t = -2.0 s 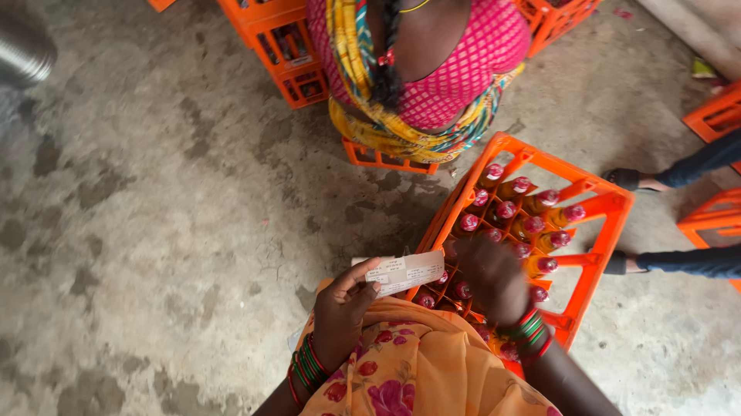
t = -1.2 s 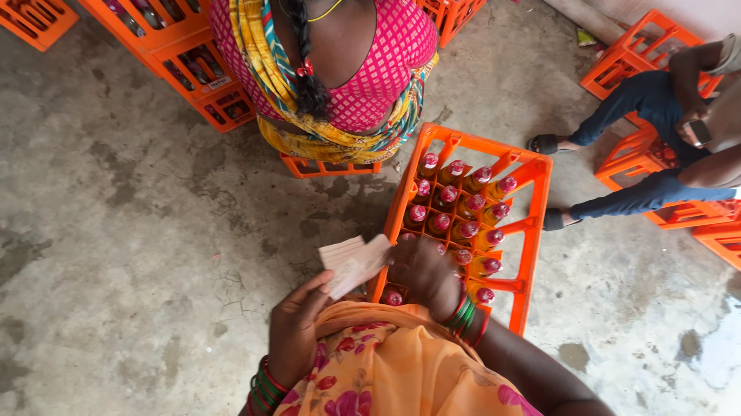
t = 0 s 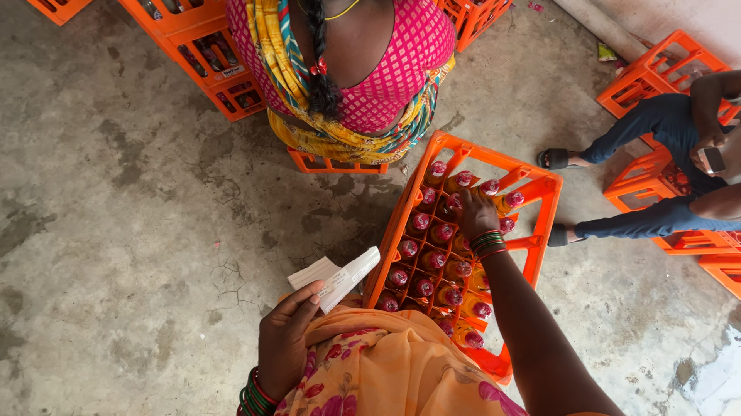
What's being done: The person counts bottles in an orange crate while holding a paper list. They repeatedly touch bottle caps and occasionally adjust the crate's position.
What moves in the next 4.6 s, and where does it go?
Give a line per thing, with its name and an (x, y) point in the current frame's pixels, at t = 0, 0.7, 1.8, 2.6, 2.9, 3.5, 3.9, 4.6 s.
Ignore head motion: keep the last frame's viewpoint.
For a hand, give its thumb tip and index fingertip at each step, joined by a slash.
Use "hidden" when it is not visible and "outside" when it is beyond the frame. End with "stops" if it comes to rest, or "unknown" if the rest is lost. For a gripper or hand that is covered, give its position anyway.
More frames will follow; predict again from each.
white paper label sheets: (336, 278) (345, 292) (320, 314) (336, 333) (345, 330) (341, 315) (327, 322) (330, 325)
left hand: (314, 306)/(322, 287) (316, 311)/(318, 291) (324, 324)/(326, 309) (328, 324)/(324, 309) (327, 325)/(325, 308) (319, 328)/(314, 315) (302, 333)/(298, 320) (305, 334)/(300, 321)
right hand: (455, 210)/(460, 192) (458, 210)/(444, 191) (333, 332)/(330, 315) (341, 340)/(326, 328) (343, 334)/(334, 326) (439, 213)/(433, 203) (421, 215)/(424, 196) (423, 213)/(428, 204)

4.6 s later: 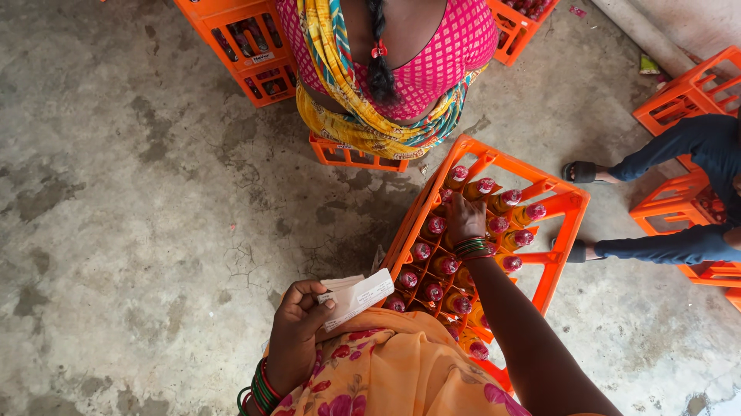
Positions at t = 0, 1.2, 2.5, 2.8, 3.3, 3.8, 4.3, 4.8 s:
white paper label sheets: (353, 297) (362, 288) (358, 304) (375, 303) (380, 306) (384, 307) (387, 305) (379, 304)
left hand: (328, 303)/(324, 290) (333, 297)/(336, 286) (372, 294)/(378, 285) (370, 299)/(357, 268) (370, 307)/(371, 278) (369, 300)/(370, 276) (384, 309)/(383, 282) (361, 311)/(365, 280)
right hand: (446, 205)/(452, 197) (461, 204)/(442, 184) (385, 301)/(379, 283) (383, 303)/(376, 284) (395, 296)/(382, 291) (391, 295)/(381, 285) (399, 300)/(395, 288) (384, 305)/(377, 291)

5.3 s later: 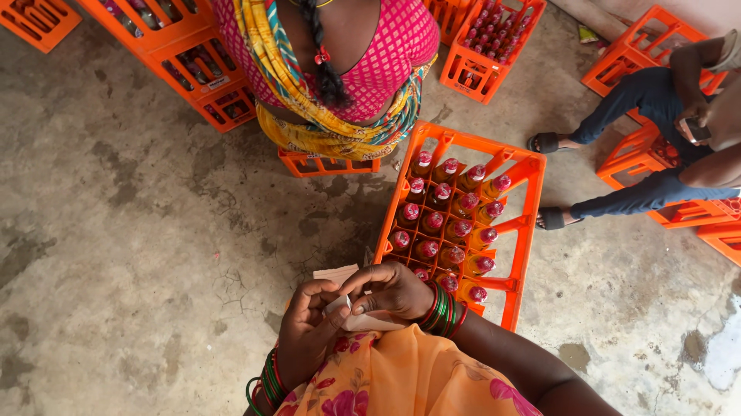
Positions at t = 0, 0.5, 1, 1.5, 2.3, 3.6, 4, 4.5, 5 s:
white paper label sheets: (350, 303) (349, 304) (328, 311) (333, 319) (333, 325) (314, 308) (345, 289) (353, 272) (346, 286)
left hand: (342, 309)/(337, 287) (342, 308)/(333, 288) (317, 313)/(306, 294) (326, 315)/(316, 298) (326, 315)/(317, 301) (302, 329)/(297, 305) (320, 309)/(326, 296) (335, 285)/(346, 271) (345, 284)/(358, 276)
right hand: (357, 308)/(344, 296) (378, 288)/(377, 287) (501, 177)/(500, 166) (498, 177)/(512, 151) (502, 180)/(504, 176) (495, 195)/(506, 186) (506, 172)/(508, 171) (376, 277)/(379, 243) (377, 287)/(378, 268)

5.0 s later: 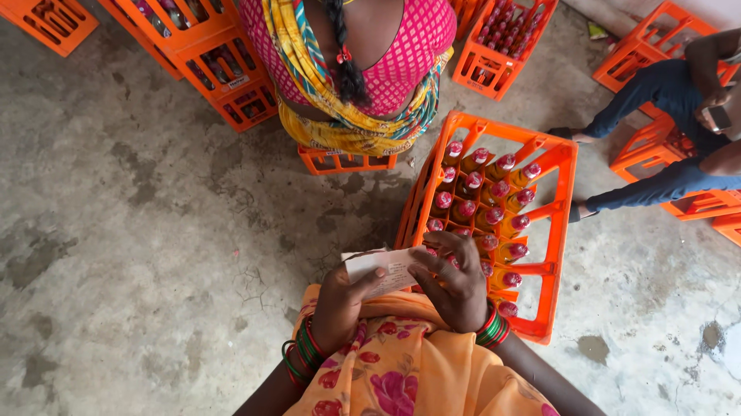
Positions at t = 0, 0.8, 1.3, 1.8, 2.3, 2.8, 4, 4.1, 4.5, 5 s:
white paper label sheets: (382, 272) (392, 272) (368, 270) (361, 279) (366, 280) (371, 274) (413, 297) (403, 291) (385, 296) (380, 292)
left hand: (381, 270)/(391, 263) (387, 270)/(382, 253) (363, 269)/(353, 254) (353, 281)/(343, 266) (361, 280)/(349, 263) (361, 274)/(360, 266) (403, 289)/(413, 267) (399, 288)/(410, 271) (373, 281)/(395, 268) (375, 276)/(391, 260)
right hand: (413, 272)/(416, 253) (413, 281)/(413, 275) (504, 199)/(515, 179) (494, 196)/(501, 173) (493, 193)/(503, 175) (486, 193)/(486, 181) (439, 285)/(438, 269) (437, 289)/(432, 276) (428, 302)/(412, 280) (424, 303)/(410, 278)

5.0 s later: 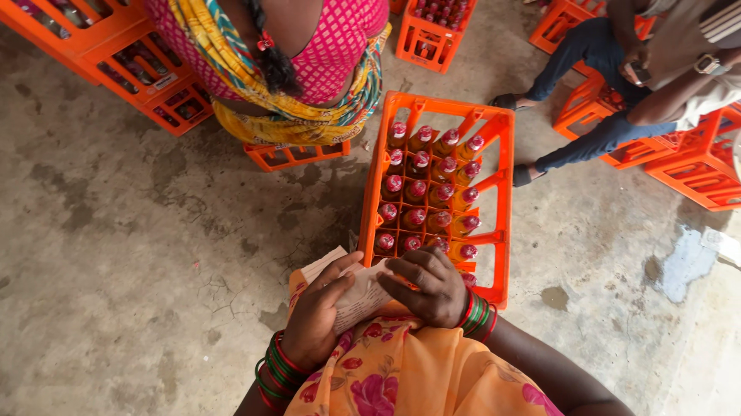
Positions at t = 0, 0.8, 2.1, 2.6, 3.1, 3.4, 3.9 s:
white paper label sheets: (353, 291) (302, 327) (266, 341) (291, 334) (331, 294) (373, 272) (393, 272)
left hand: (346, 274)/(361, 254) (280, 324)/(290, 308) (243, 340)/(255, 324) (265, 330)/(274, 334) (306, 281)/(318, 285) (343, 281)/(335, 248) (384, 289)/(382, 251)
right hand: (399, 295)/(381, 274) (467, 171)/(490, 154) (470, 166)/(478, 146) (470, 174)/(473, 162) (406, 256)/(402, 245) (399, 268)/(403, 240) (399, 277)/(401, 258)

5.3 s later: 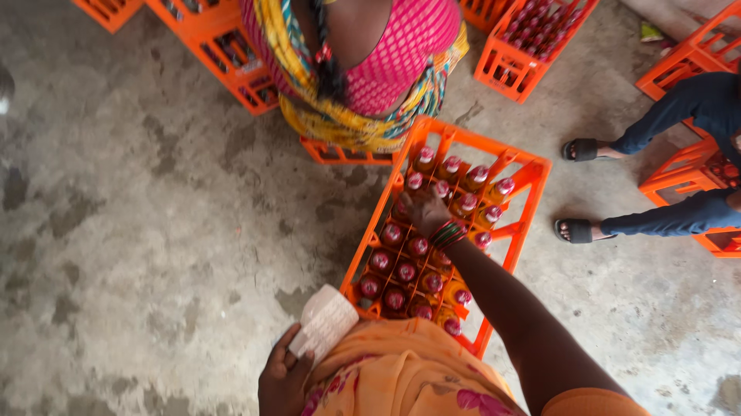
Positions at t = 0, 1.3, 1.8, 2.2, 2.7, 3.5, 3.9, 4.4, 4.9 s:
white paper label sheets: (323, 325) (313, 338) (346, 309) (371, 288) (336, 303) (314, 287) stops
left hand: (309, 352)/(297, 329) (308, 356)/(298, 335) (325, 335)/(320, 311) (361, 293)/(366, 270) (328, 300)/(339, 280) (293, 308)/(295, 280) (291, 311)/(292, 284) (298, 309)/(296, 281) (307, 308)/(309, 284)
right hand: (403, 200)/(399, 191) (386, 207)/(377, 204) (403, 218)/(397, 205) (375, 291)/(371, 276) (330, 296)/(328, 282) (415, 210)/(420, 191) (416, 208)/(419, 188) (412, 214)/(408, 193) (395, 216)/(388, 198)

